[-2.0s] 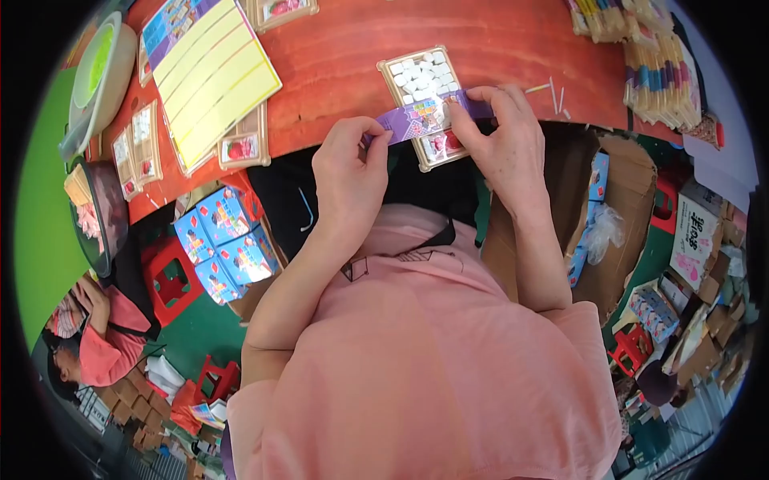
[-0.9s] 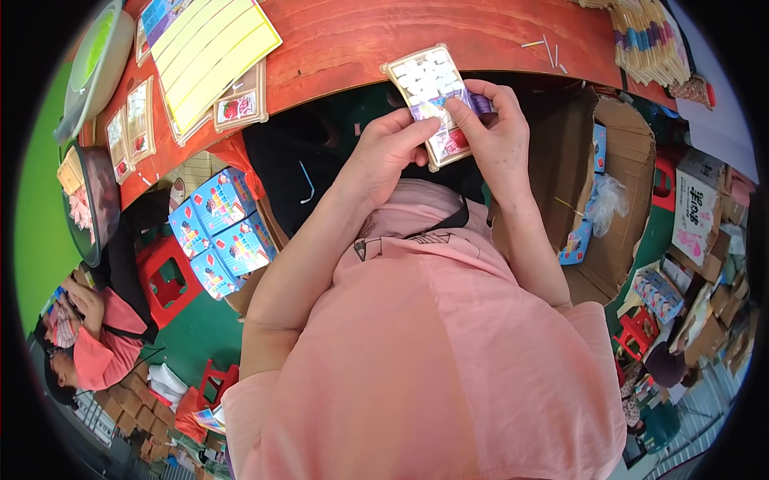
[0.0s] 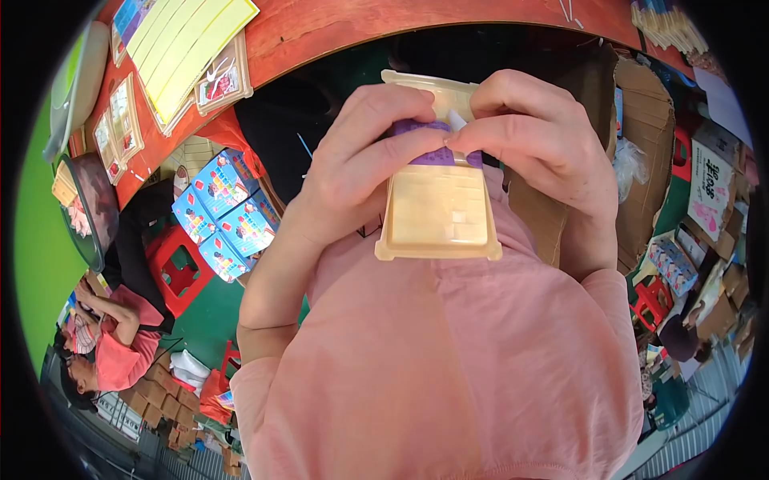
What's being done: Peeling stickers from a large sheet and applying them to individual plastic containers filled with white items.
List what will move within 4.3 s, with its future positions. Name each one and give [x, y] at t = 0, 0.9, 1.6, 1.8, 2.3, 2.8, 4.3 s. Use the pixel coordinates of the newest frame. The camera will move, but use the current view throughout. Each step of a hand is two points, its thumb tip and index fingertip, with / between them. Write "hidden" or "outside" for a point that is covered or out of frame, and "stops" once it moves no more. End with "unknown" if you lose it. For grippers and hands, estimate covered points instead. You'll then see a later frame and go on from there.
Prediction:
plastic candy tray: [439, 174] outside hidden hidden hidden hidden hidden
purple sticker strip: [437, 144] outside hidden hidden hidden hidden hidden
yellow sticker sheet: [183, 42] [183, 42] [183, 42] [183, 42] [196, 17] [189, 6] [193, 18]
purple sticker strip: [139, 17] [139, 17] [139, 17] [139, 17] [154, 7] outside outside
blue sticker strip: outside outside outside outside outside outside [136, 5]
left hand: [433, 167]/[447, 133] [407, 2]/outside [438, 15]/outside outside [138, 46]/[130, 55] [135, 36]/[122, 41] [138, 39]/[129, 44]
right hand: [479, 151]/[464, 136] [396, 53]/outside unknown

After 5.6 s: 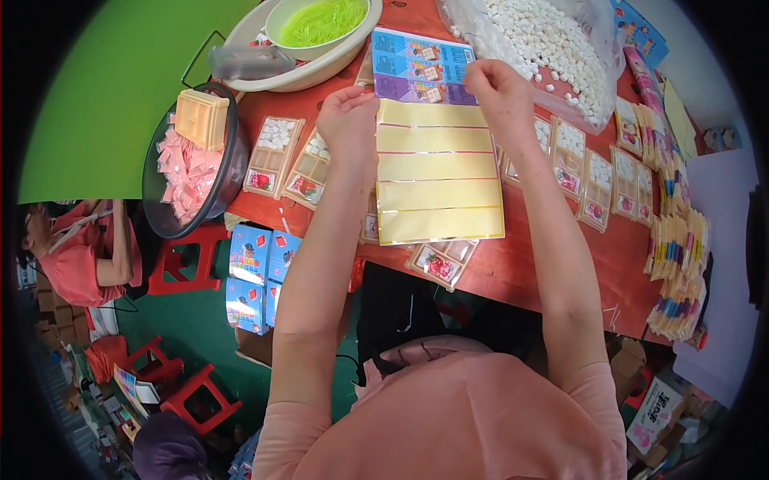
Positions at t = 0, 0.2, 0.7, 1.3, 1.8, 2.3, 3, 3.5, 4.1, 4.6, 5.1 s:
yellow sticker sheet: [434, 142] [448, 138] [448, 142] [444, 134] [436, 133] [441, 139] [439, 148] [433, 117] [434, 137] stops
purple sticker strip: [424, 91] [477, 92] [470, 91] [443, 81] [411, 83] [405, 81] hidden hidden hidden [587, 246] [608, 278]
blue sticker strip: [423, 71] [443, 66] [433, 65] [415, 62] [420, 59] [424, 61] [420, 61] [426, 48] [437, 71] stops
left hand: [375, 96]/[358, 89] [396, 94]/[377, 84] [395, 96]/[379, 89] [387, 94]/[371, 92] [378, 91]/[358, 92] [395, 100]/[389, 100] [390, 100]/[383, 100] [370, 85]/[368, 79] [629, 297]/[613, 283] [577, 293]/[578, 293] [579, 313]/[581, 305]
right hand: [460, 73]/[460, 74] [415, 91]/[414, 86] [404, 94]/[409, 90] [397, 94]/[402, 90] [434, 76]/[433, 77] [408, 100]/[408, 94] [403, 95]/[406, 92] [663, 95]/[650, 88] [621, 275]/[636, 265] [629, 302]/[651, 286] [643, 293]/[632, 268]

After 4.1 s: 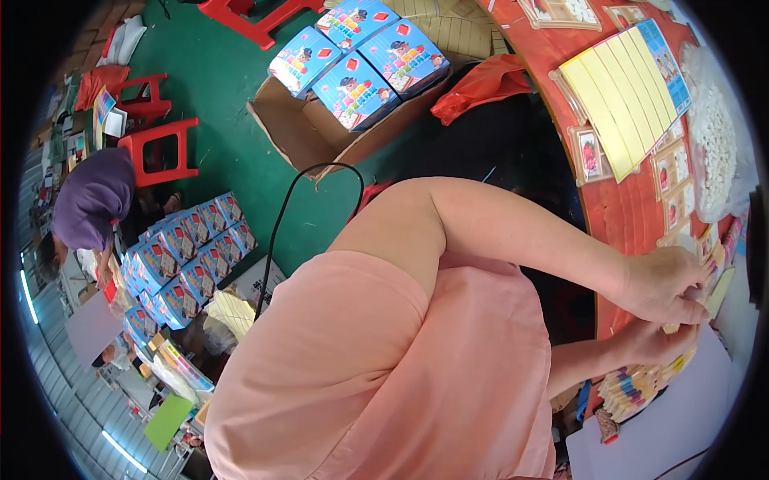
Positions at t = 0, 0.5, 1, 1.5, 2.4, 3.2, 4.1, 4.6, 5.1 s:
purple sticker strip: hidden [689, 257] [667, 299] [663, 283] [635, 281] [610, 312] [580, 342] [586, 351] [577, 369]
plastic candy tray: [683, 289] [683, 289] [683, 289] [683, 289] [683, 289] [683, 289] [673, 288] [663, 276] [622, 310]
left hand: [696, 312]/[684, 297] [685, 272]/[675, 276] [673, 289]/[666, 289] [665, 254]/[660, 261] [634, 256]/[620, 254] [617, 285]/[599, 284] [671, 298]/[682, 279] [666, 296]/[684, 276] [621, 321]/[645, 307]
right hand: [685, 300]/[693, 304] [669, 327]/[682, 333] [661, 339]/[665, 315] [664, 321]/[666, 305] [637, 323]/[642, 314] [612, 347]/[617, 341] [587, 372]/[590, 368] [586, 355]/[589, 348] [586, 367]/[590, 360]

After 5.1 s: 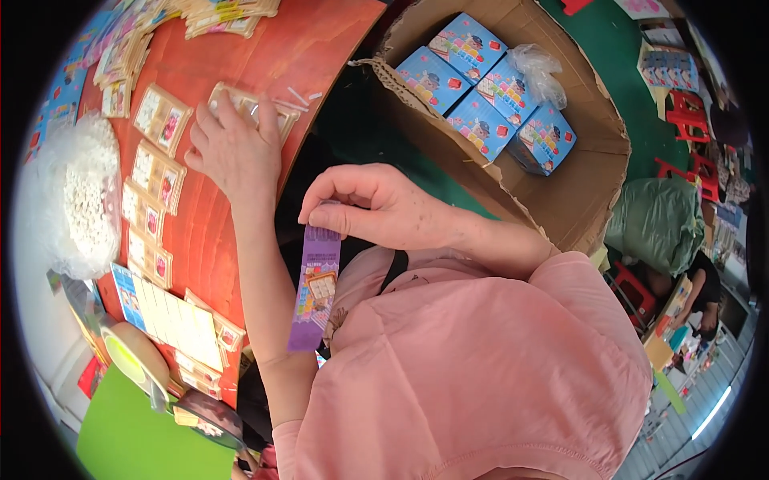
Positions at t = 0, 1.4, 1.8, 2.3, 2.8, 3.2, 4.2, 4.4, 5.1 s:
purple sticker strip: [317, 288] [152, 234] [153, 222] [190, 226] [237, 260] [282, 269] [283, 277] [330, 266] [321, 275]
plastic candy tray: [255, 114] [245, 129] [245, 129] [262, 140] [293, 155] [316, 188] [302, 206] [316, 270] [374, 280]
left hand: [263, 98]/[218, 93] [222, 158]/[240, 159] [227, 156]/[240, 159] [248, 167]/[249, 173] [271, 188]/[275, 190] [302, 211]/[314, 194] [314, 222]/[314, 203] [328, 268]/[321, 251] [353, 274]/[338, 265]
right hand: [315, 222]/[303, 224] [274, 72]/[268, 67] [272, 75]/[261, 78] [280, 129]/[284, 105] [314, 138]/[317, 116] [337, 170]/[332, 149] [337, 180]/[328, 145] [358, 213]/[351, 210] [329, 254]/[301, 226]

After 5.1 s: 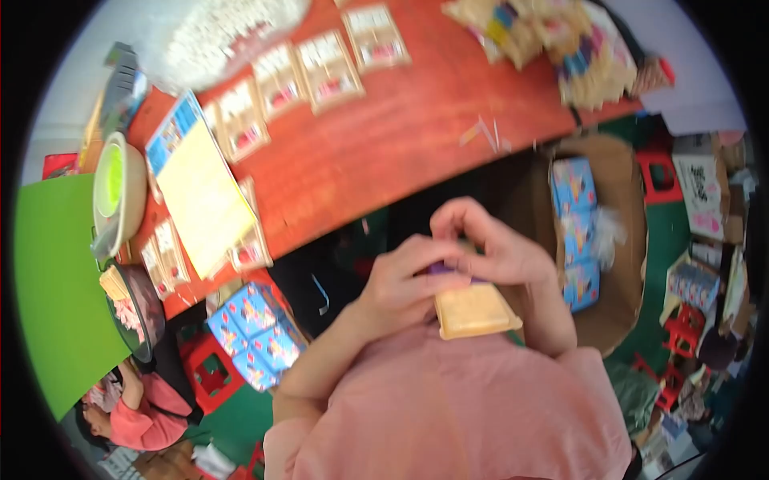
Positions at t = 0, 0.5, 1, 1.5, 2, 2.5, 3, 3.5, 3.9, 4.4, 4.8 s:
yellow sticker sheet: [198, 186] [198, 186] [198, 186] [198, 186] [198, 186] [198, 186] [198, 186] [212, 175] [219, 164] [220, 172] [210, 178]
purple sticker strip: [447, 270] [329, 89] outside [335, 36] stops
plastic candy tray: [471, 302] [351, 113] outside outside outside [395, 9] [428, 19] stops
plastic candy tray: [375, 36] [375, 36] [375, 36] [380, 58] [404, 122] [408, 117] stops
blue sticker strip: [177, 137] [177, 137] [177, 137] [177, 137] [177, 137] [177, 137] [177, 137] [173, 140] [159, 114] [149, 117] [167, 133]
left hand: [453, 287]/[460, 272] [367, 122]/[350, 106] [381, 152]/[374, 141] [379, 157]/[372, 146] [251, 267]/[238, 260] [244, 299]/[235, 296] [177, 233]/[169, 232] [166, 165]/[166, 168] [168, 140]/[171, 139] [165, 144]/[168, 140] [163, 166]/[164, 160]
right hand: [448, 259]/[439, 223] [374, 170]/[376, 101] outside [367, 42]/[370, 22] [395, 86]/[390, 64] [398, 21]/outside [231, 164]/[233, 137] [220, 167]/[224, 147] [166, 130]/[158, 122] [162, 134]/[157, 136] [157, 159]/[158, 155]

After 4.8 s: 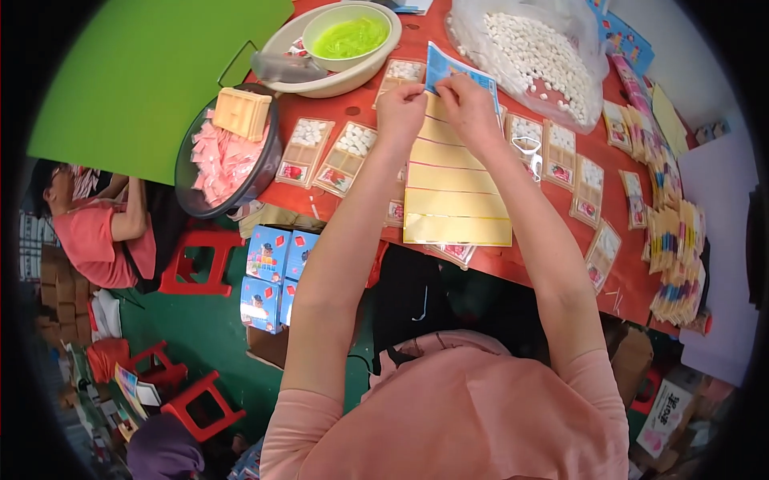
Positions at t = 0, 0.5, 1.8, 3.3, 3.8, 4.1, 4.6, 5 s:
plastic candy tray: [601, 256] [601, 256] [601, 256] [601, 256] [586, 284] [581, 294] [569, 309] [556, 314]
blue sticker strip: [463, 82] [452, 85] [554, 208] [592, 259] [581, 287] [577, 296] [570, 312] [555, 318]
left hand: [427, 94]/[426, 89] [421, 99]/[423, 95] [514, 177]/[517, 172] [581, 241]/[573, 222] [563, 267]/[567, 253] [559, 276]/[561, 269] [554, 305]/[551, 300] [547, 307]/[546, 299]
right hand: [440, 88]/[440, 85] [429, 94]/[432, 91] [571, 242]/[584, 237] [610, 283]/[609, 273] [590, 306]/[595, 293] [579, 313]/[585, 301] [566, 327]/[572, 311] [557, 330]/[562, 312]

